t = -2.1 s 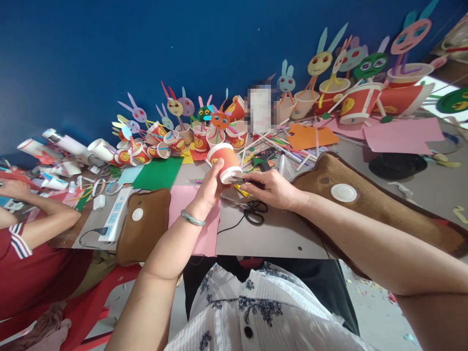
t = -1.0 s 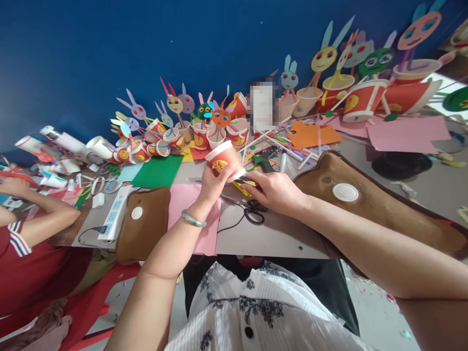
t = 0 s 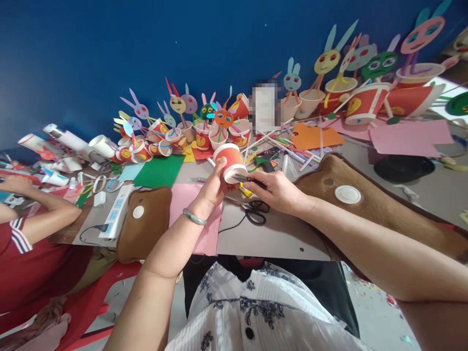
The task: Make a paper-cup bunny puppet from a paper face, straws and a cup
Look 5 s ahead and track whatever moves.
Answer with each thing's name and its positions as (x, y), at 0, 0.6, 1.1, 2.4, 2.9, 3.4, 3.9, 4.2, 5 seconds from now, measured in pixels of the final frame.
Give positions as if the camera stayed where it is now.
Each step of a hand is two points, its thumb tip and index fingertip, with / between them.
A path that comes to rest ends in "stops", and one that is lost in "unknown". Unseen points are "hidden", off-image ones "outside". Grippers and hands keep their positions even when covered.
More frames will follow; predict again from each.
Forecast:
red paper cup with yellow logo: (230, 163) (231, 163) (230, 162) (238, 167) (239, 166) (238, 167) (227, 162) (229, 162) (240, 167)
small dark thread snips: (249, 179) (249, 179) (248, 178) (258, 181) (258, 180) (257, 185) (256, 207) (253, 203) (254, 190)
left hand: (225, 152)/(235, 165) (224, 152)/(237, 164) (224, 151)/(236, 163) (236, 162)/(245, 168) (237, 162)/(244, 171) (238, 162)/(241, 171) (221, 154)/(235, 161) (223, 155)/(238, 164) (239, 163)/(244, 171)
right hand: (244, 183)/(244, 186) (245, 181)/(248, 186) (246, 181)/(249, 187) (255, 180)/(249, 176) (258, 181)/(251, 177) (261, 185)/(252, 178) (257, 196)/(249, 199) (253, 193)/(244, 192) (263, 187)/(250, 181)

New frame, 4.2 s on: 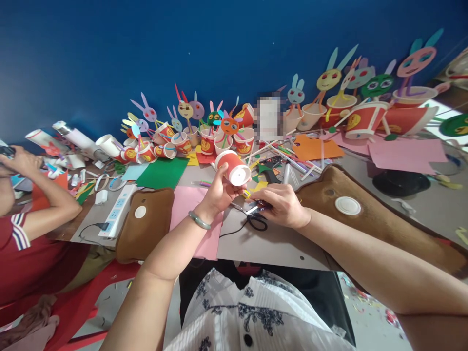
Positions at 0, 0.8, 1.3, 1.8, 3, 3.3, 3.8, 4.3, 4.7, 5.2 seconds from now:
red paper cup with yellow logo: (233, 168) (244, 173) (231, 167) (235, 170) (238, 173) stops
small dark thread snips: (255, 209) (256, 196) (266, 200) (277, 188) (261, 182) (261, 181) (256, 180) stops
left hand: (228, 160)/(242, 171) (243, 169)/(248, 177) (227, 161)/(239, 168) (236, 176)/(240, 169) (251, 182)/(249, 169) (243, 177)/(244, 169) (239, 178)/(243, 169) (235, 167)/(242, 169) (235, 169)/(242, 167) (234, 172)/(239, 168)
right hand: (256, 199)/(247, 198) (265, 194)/(254, 188) (267, 196)/(259, 193) (261, 184)/(262, 172) (248, 187)/(250, 173) (249, 182)/(253, 179) (249, 183)/(254, 184) (248, 186)/(254, 183) (250, 187)/(253, 182) (253, 187)/(254, 181)

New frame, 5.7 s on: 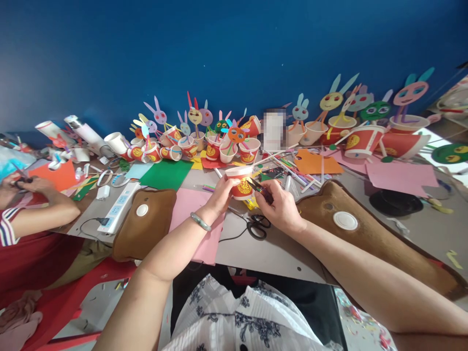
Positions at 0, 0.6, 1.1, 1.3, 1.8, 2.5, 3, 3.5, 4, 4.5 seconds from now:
left hand: (241, 179)/(244, 174) (240, 179)/(245, 174) (242, 181)/(246, 174) (244, 180)/(248, 173) (244, 179)/(246, 174) (244, 178)/(245, 174) (244, 179)/(244, 174) (243, 181)/(237, 166) (243, 182)/(239, 174) (243, 181)/(235, 180)

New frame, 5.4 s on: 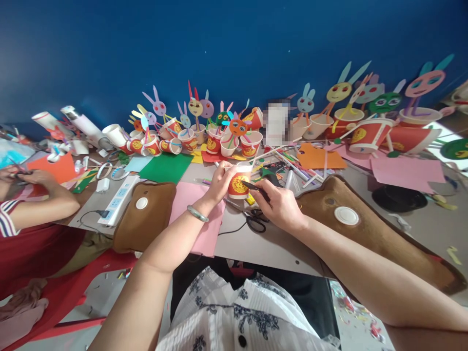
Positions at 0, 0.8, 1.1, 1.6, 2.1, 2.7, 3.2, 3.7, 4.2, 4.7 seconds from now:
left hand: (236, 163)/(231, 173) (239, 163)/(230, 173) (238, 164)/(231, 174) (238, 165)/(230, 173) (239, 168)/(232, 175) (239, 167)/(232, 176) (236, 167)/(230, 176) (233, 169)/(238, 174) (236, 168)/(239, 176) (242, 171)/(239, 178)

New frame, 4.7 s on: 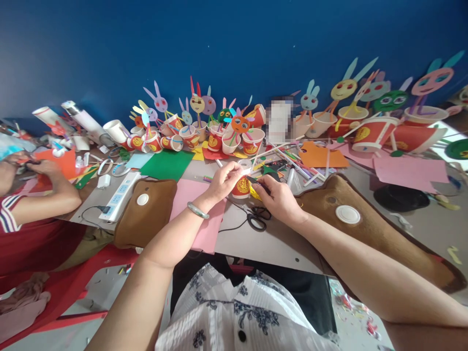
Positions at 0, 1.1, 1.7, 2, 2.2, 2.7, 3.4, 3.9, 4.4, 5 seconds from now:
red paper cup with yellow logo: (240, 180) (240, 180) (241, 179) (241, 176) (239, 172) stops
left hand: (244, 168)/(241, 175) (244, 173)/(245, 173) (247, 171)/(246, 174) (247, 172)/(247, 173) (246, 174)/(246, 173) (246, 176)/(247, 177) (248, 176)/(249, 178) (249, 177)/(249, 179) (248, 178)/(250, 179) (248, 177)/(252, 173)

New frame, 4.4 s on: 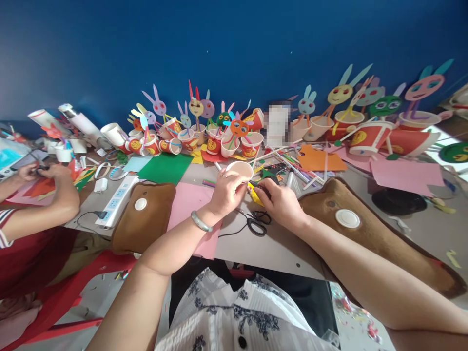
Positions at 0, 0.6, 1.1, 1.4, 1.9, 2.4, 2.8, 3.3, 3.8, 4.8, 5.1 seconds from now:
red paper cup with yellow logo: (239, 175) (239, 174) (240, 172) (239, 172) (240, 172) (241, 172) (241, 172) (238, 171) (238, 178) (248, 186) (248, 187)
small dark thread snips: (258, 185) (255, 181) (258, 183) (258, 184) (258, 182) (259, 181) (259, 181) (260, 181) (270, 175) (276, 173) (275, 172)
left hand: (247, 182)/(250, 183) (247, 181)/(251, 177) (254, 184)/(241, 158) (253, 184)/(242, 161) (254, 185)/(240, 157) (251, 185)/(242, 157) (252, 184)/(239, 161) (250, 182)/(234, 156) (232, 166)/(245, 168) (242, 174)/(251, 173) (242, 175)/(251, 174)
right hand: (254, 187)/(259, 192) (254, 182)/(259, 191) (259, 183)/(261, 187) (257, 183)/(261, 187) (258, 182)/(261, 189) (257, 183)/(264, 185) (258, 181)/(264, 186) (261, 177)/(266, 183) (264, 178)/(272, 181) (265, 178)/(262, 176) (265, 177)/(264, 176)

